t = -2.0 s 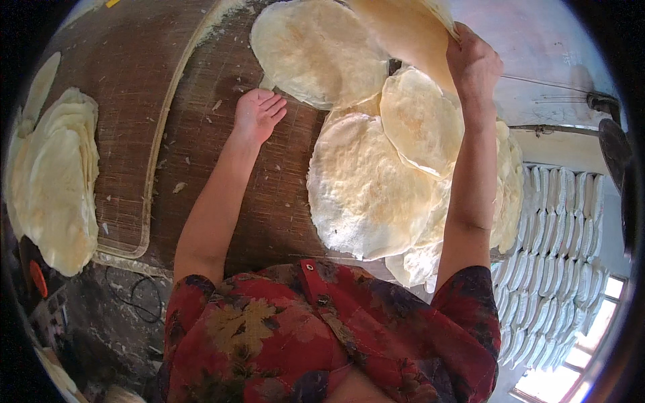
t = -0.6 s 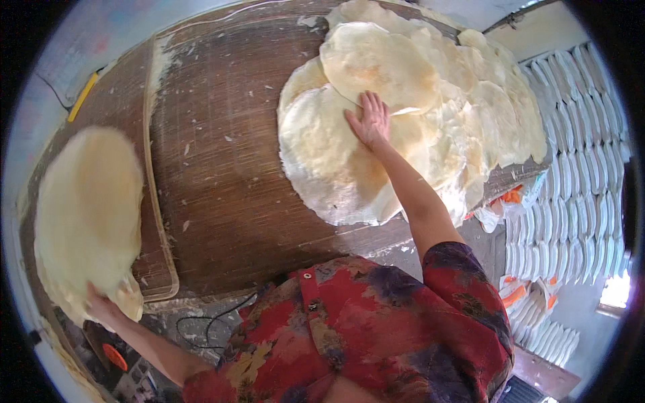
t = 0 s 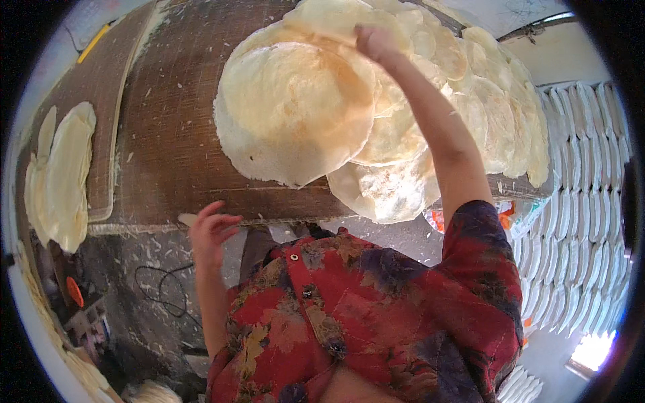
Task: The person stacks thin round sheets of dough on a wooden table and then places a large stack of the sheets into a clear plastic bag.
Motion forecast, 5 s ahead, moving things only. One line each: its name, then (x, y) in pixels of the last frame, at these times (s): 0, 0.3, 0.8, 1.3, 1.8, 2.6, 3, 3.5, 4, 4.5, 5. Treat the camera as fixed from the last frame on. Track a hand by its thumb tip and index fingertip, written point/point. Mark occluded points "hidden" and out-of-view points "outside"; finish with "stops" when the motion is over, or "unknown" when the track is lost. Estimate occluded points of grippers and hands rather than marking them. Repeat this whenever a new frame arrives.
bunch of thin round dough sheets: (317, 40) (306, 60) (287, 103) (298, 70) (271, 58) (195, 193) stops
bunch of browned round dough sheets: hidden hidden hidden hidden hidden (381, 25) (365, 20) (360, 37) (371, 36) (377, 98) (432, 89)
left hand: (216, 216)/(218, 203) (277, 196)/(292, 189) (269, 189)/(282, 174) (274, 149)/(285, 141) (288, 178)/(291, 168) (330, 182)/(332, 172) (341, 184)/(338, 175) (343, 184)/(339, 174) (346, 179)/(343, 168) (350, 155)/(349, 141) (312, 163)/(304, 152)
right hand: (358, 39)/(356, 35) (329, 108)/(317, 97) (335, 113)/(330, 110) (339, 123)/(326, 107) (312, 63)/(305, 59) (370, 83)/(366, 72) (353, 43)/(351, 36) (375, 47)/(370, 37) (403, 37)/(399, 34) (375, 156)/(374, 132) (488, 136)/(482, 133)

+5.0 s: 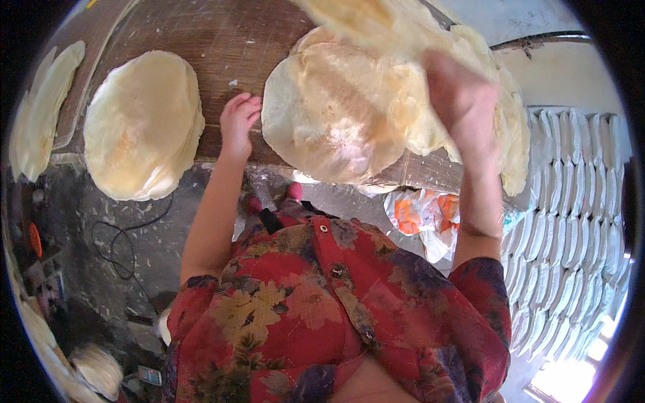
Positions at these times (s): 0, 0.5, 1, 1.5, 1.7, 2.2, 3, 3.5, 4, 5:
bunch of browned round dough sheets: (378, 25) (343, 108) (202, 31) (149, 108) stops
bunch of pale round dough sheets: hidden hidden (374, 84) (361, 81) (362, 74) outside outside (429, 32) (404, 20) (139, 33)
left hand: (251, 101)/(249, 93) (293, 84)/(294, 84) (92, 82)/(102, 63) (199, 139)/(189, 121) (272, 140)/(273, 119) (309, 110)/(311, 90) (309, 111)/(312, 91) (309, 111)/(312, 91) (309, 115)/(309, 95) (323, 110)/(320, 91)
right hand: (438, 71)/(429, 65) (326, 207)/(328, 205) (398, 142)/(396, 140) (415, 89)/(420, 88) (411, 75)/(408, 73) (431, 1)/(430, 4) (400, 3)/(400, 3) (431, 73)/(426, 86) (416, 47)/(424, 52) outside

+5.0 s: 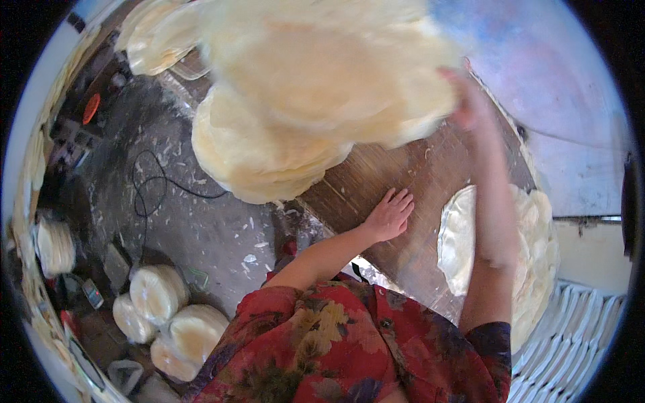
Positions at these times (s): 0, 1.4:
bunch of pale round dough sheets: (328, 65) (338, 142)
left hand: (406, 220)/(412, 204) (453, 237)/(447, 231)
right hand: (444, 70)/(438, 69) (463, 302)/(473, 298)

